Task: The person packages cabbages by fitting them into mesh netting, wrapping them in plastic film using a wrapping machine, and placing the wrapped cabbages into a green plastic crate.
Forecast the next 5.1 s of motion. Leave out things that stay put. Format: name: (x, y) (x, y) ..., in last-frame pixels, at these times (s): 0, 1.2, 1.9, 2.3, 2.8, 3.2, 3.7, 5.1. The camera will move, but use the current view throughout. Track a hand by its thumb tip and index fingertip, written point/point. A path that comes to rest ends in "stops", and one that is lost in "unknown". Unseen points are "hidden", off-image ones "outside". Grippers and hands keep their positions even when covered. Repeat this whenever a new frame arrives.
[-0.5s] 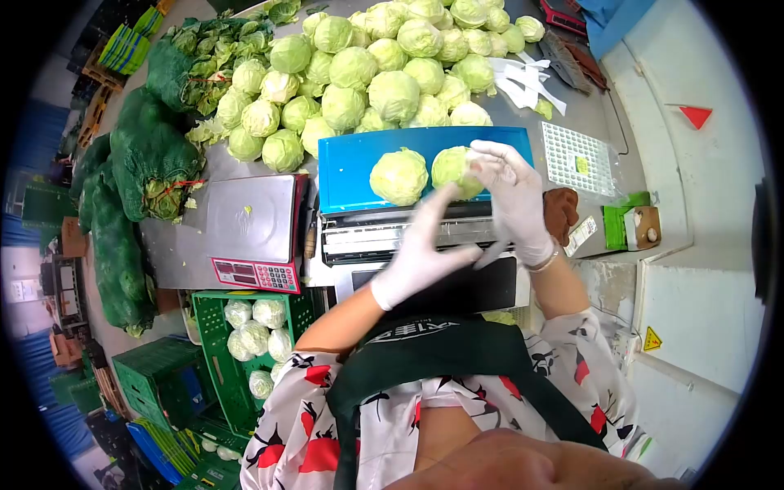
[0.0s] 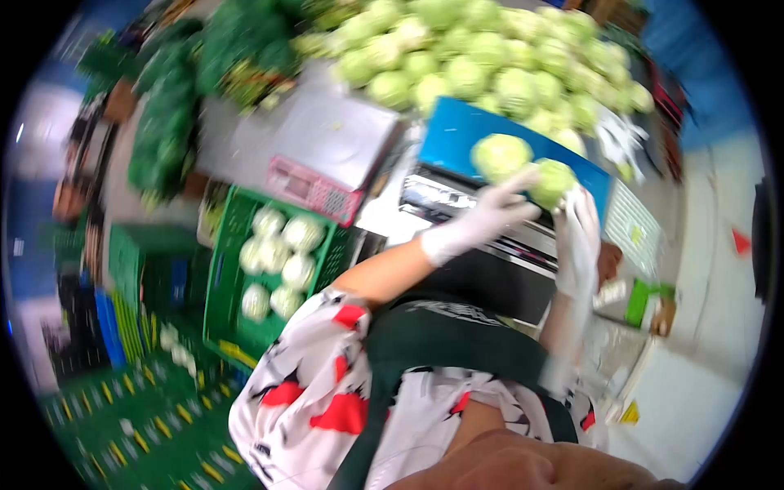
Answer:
pale green cabbage: (501, 158) (501, 158) (517, 159) (533, 156) (523, 162) (523, 162) (523, 162) (461, 270)
pale green cabbage: (551, 183) (554, 182) (566, 181) (570, 174) (570, 174) (570, 174) (570, 174) (505, 287)
plastic film with white mesh pattern: hidden (514, 206) (537, 170) (547, 170) (540, 170) (540, 170) (540, 170) (479, 282)
left hand: (535, 210)/(541, 175) (485, 183)/(469, 166) (514, 122)/(521, 130) (534, 151)/(544, 129) (495, 149)/(478, 117) (453, 201)/(454, 175) (515, 186)/(526, 114) (434, 261)/(442, 251)
right hand: (567, 196)/(562, 190) (571, 212)/(570, 221) (585, 169)/(570, 152) (587, 142)/(585, 124) (582, 184)/(598, 175) (568, 239)/(574, 234) (580, 200)/(607, 154) (540, 301)/(530, 309)

